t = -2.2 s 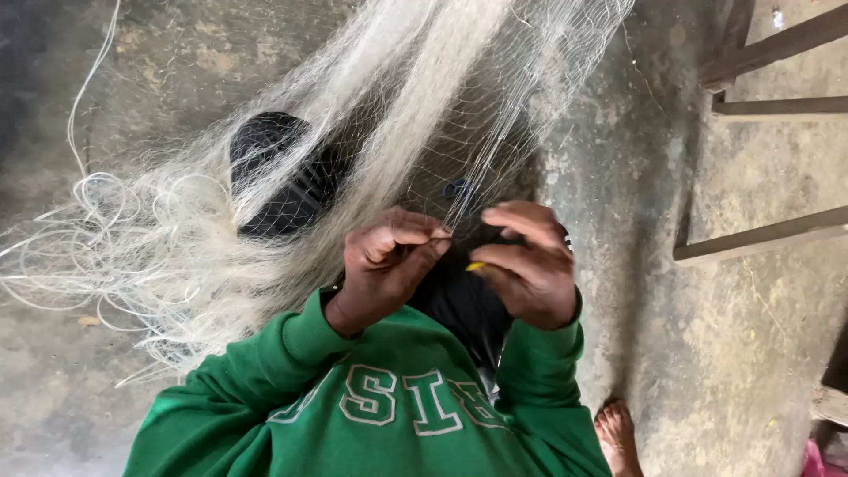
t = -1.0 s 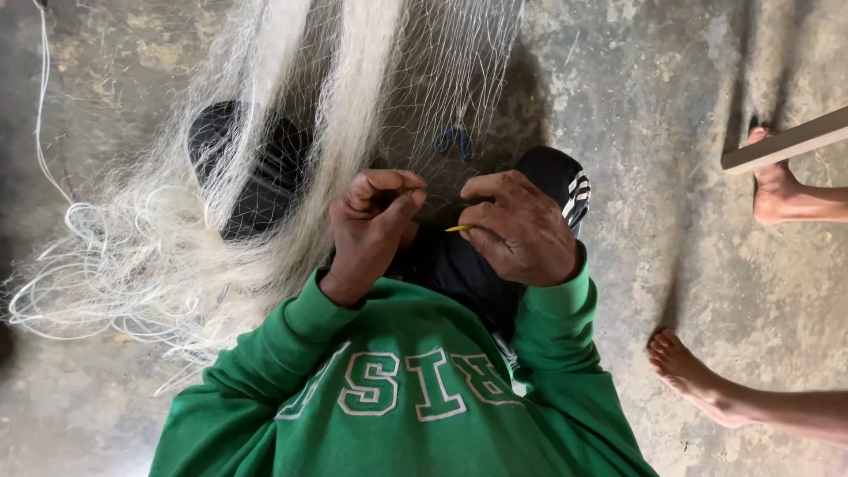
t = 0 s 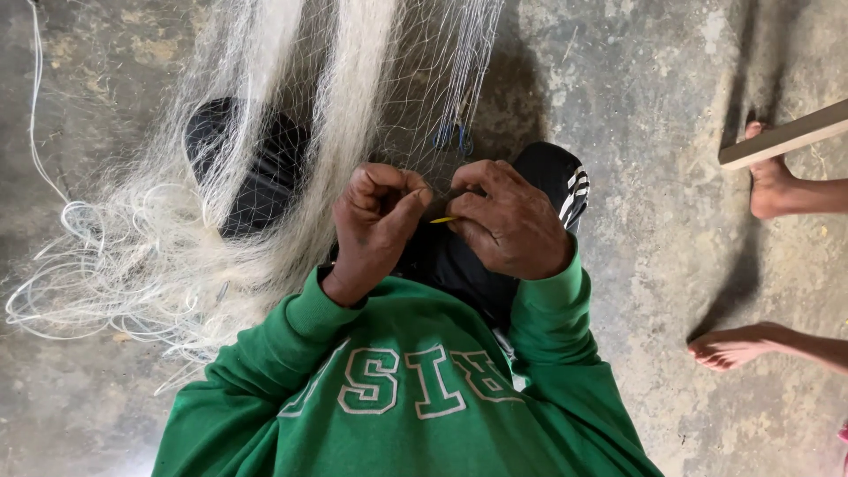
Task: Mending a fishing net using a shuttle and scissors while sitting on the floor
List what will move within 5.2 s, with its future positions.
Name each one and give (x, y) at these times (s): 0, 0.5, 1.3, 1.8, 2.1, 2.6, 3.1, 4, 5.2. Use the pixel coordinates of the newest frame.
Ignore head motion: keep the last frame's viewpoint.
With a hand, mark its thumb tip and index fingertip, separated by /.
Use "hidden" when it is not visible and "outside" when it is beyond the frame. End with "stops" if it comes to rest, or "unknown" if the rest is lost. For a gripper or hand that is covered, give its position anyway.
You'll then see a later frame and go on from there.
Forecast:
yellow netting shuttle: (449, 219) (491, 216) (538, 216) (546, 214) (547, 215) (546, 210) (500, 189) (437, 180) (436, 186)
white fishing net: (311, 156) (298, 156) (282, 159) stops
left hand: (427, 194)/(407, 191) (426, 186)/(406, 181) (422, 183)/(400, 185) (419, 183)/(396, 190) (417, 182)/(396, 190) (415, 184)/(397, 192) (417, 183)/(390, 201) (432, 192)/(399, 208) (420, 185)/(385, 197)
right hand: (447, 212)/(448, 220) (480, 222)/(479, 210) (525, 221)/(527, 215) (536, 222)/(537, 216) (536, 221)/(538, 215) (537, 216)/(537, 211) (499, 196)/(488, 184) (429, 189)/(449, 150) (435, 183)/(436, 177)

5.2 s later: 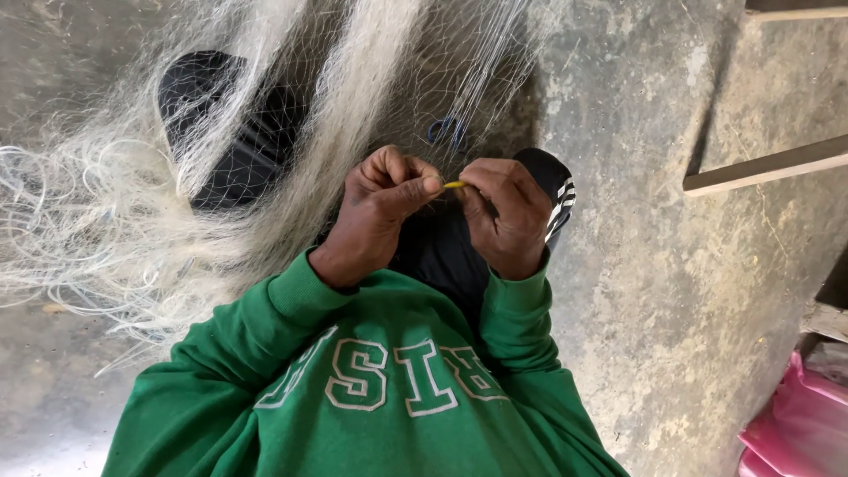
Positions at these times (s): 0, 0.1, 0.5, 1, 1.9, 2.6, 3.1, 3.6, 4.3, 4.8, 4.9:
yellow netting shuttle: (458, 184) (464, 195) (507, 301) (458, 258) (440, 200) (557, 194) (490, 196) (487, 217) (440, 305) (443, 330) (450, 311)
left hand: (437, 180)/(399, 188) (440, 180)/(399, 186) (441, 185)/(400, 190) (439, 196)/(398, 198) (450, 199)/(414, 208) (446, 192)/(400, 196) (444, 198)/(399, 201) (447, 201)/(405, 202) (441, 203)/(405, 201) (441, 222)/(401, 194) (429, 209)/(401, 187)
right hand: (459, 181)/(460, 174) (459, 192)/(462, 176) (505, 337)/(492, 329) (456, 262)/(430, 256) (433, 201)/(438, 183) (595, 175)/(572, 167) (473, 197)/(470, 186) (484, 233)/(474, 207) (437, 305)/(428, 306) (428, 350)/(420, 339) (440, 315)/(441, 310)

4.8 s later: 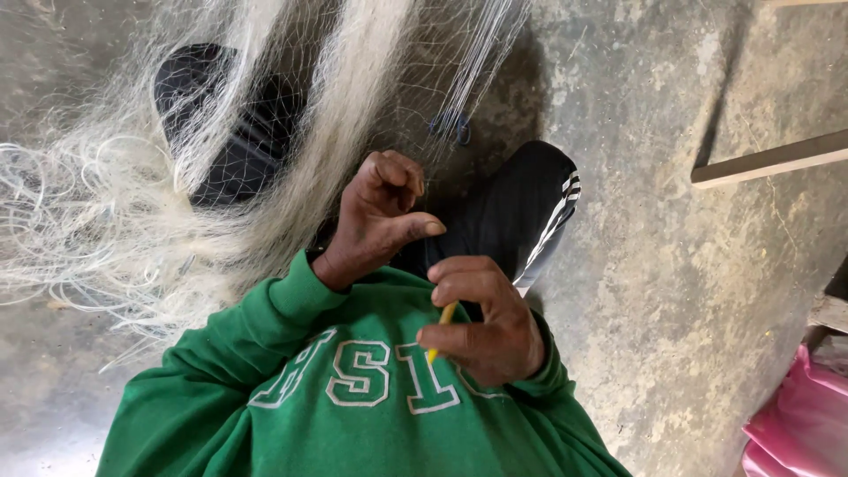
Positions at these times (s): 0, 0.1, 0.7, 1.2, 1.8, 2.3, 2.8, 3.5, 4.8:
yellow netting shuttle: (441, 330) (448, 310) (437, 219) (417, 223) (577, 305) (471, 201) (527, 250) (485, 248) (484, 237)
left hand: (439, 218)/(398, 190) (427, 205)/(398, 183) (398, 185)/(413, 199) (410, 185)/(412, 203) (423, 198)/(413, 193) (424, 208)/(412, 192) (400, 188)/(379, 184) (340, 181)/(356, 182) (389, 232)/(369, 209)
right hand: (426, 350)/(418, 339) (437, 314)/(439, 309) (428, 235)/(447, 214) (423, 226)/(417, 213) (611, 341)/(603, 338) (490, 183)/(475, 178) (542, 236)/(528, 234) (495, 228)/(482, 232) (491, 215)/(480, 221)

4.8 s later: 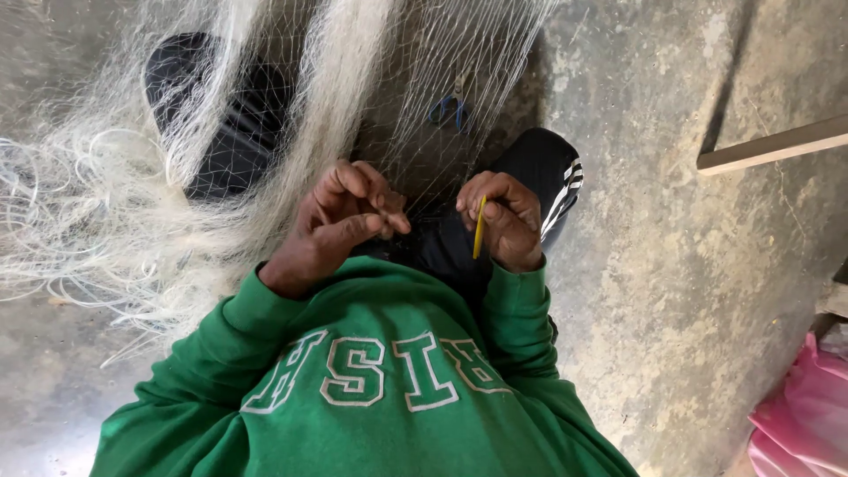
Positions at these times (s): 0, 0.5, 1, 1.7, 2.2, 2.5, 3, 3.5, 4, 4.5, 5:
yellow netting shuttle: (480, 227) (460, 217) (432, 209) (434, 214) (433, 201) (451, 207) (438, 215) (447, 188) (471, 264) (415, 289) (509, 191)
white fishing net: (289, 127) (285, 126) (278, 127) (273, 126) (274, 127) (272, 129) (271, 128) (273, 125) (288, 123) (279, 128) (278, 129)
left hand: (380, 222)/(359, 199) (392, 228)/(392, 214) (393, 232)/(391, 213) (391, 224)/(386, 210) (405, 235)/(400, 221) (400, 233)/(398, 223) (411, 237)/(409, 224) (411, 234)/(407, 223) (435, 213)/(412, 206) (414, 210)/(381, 191) (378, 197)/(385, 195)
right hand: (486, 204)/(475, 210) (463, 225)/(460, 216) (439, 214)/(424, 184) (443, 216)/(423, 190) (444, 201)/(428, 194) (457, 209)/(451, 201) (445, 208)/(425, 173) (460, 190)/(442, 177) (466, 282)/(466, 268) (432, 285)/(414, 279) (493, 191)/(458, 192)

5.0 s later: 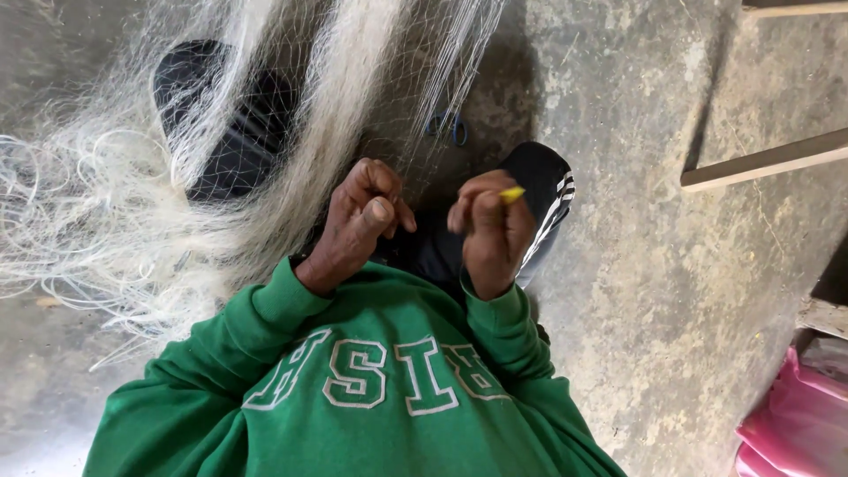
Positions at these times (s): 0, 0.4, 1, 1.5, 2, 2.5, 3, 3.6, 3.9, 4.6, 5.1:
yellow netting shuttle: (509, 195) (549, 333) (416, 187) (405, 205) (489, 210) (523, 148) (457, 264) (428, 198) (420, 213) (467, 235) (457, 231)
left hand: (383, 199)/(389, 198) (375, 187)/(397, 198) (380, 190)/(398, 201) (368, 177)/(406, 209) (417, 188)/(398, 191) (418, 197)/(400, 202) (428, 208)/(399, 197) (409, 217)/(408, 217) (399, 194)/(408, 229) (425, 208)/(414, 210) (444, 236)/(446, 223)
right hand: (494, 194)/(460, 196) (523, 341)/(488, 335) (431, 188)/(406, 163) (404, 204)/(392, 189) (476, 213)/(470, 204) (490, 165)/(469, 146) (437, 299)/(407, 253) (433, 197)/(436, 202) (414, 216)/(418, 195) (483, 254)/(484, 242) (522, 230)/(493, 233)

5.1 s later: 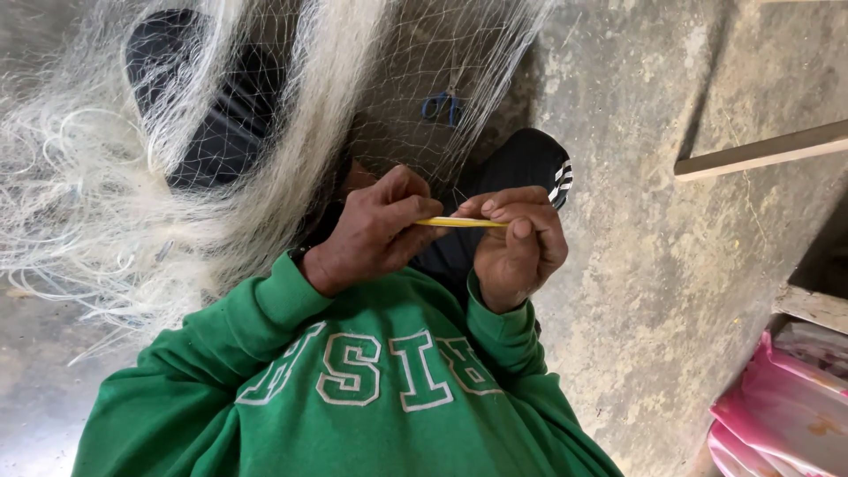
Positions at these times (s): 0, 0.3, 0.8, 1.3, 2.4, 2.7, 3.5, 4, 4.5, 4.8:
yellow netting shuttle: (461, 223) (467, 231) (469, 236) (536, 350) (646, 380) (464, 207) (485, 207) (473, 206) (460, 205) (456, 205)
left hand: (446, 227)/(449, 214) (440, 223)/(451, 213) (442, 225)/(450, 212) (430, 211)/(407, 211) (417, 182)/(383, 181) (415, 205)/(412, 170) (382, 174)/(367, 149) (395, 184)/(380, 163) (378, 166)/(361, 160) (372, 167)/(356, 159)
right hand: (530, 224)/(498, 225) (539, 214)/(516, 206) (475, 248)/(464, 227) (550, 375)/(530, 351) (690, 385)/(652, 394) (473, 199)/(451, 207) (500, 192)/(482, 209) (487, 193)/(471, 210) (474, 188)/(458, 207) (468, 188)/(452, 205)

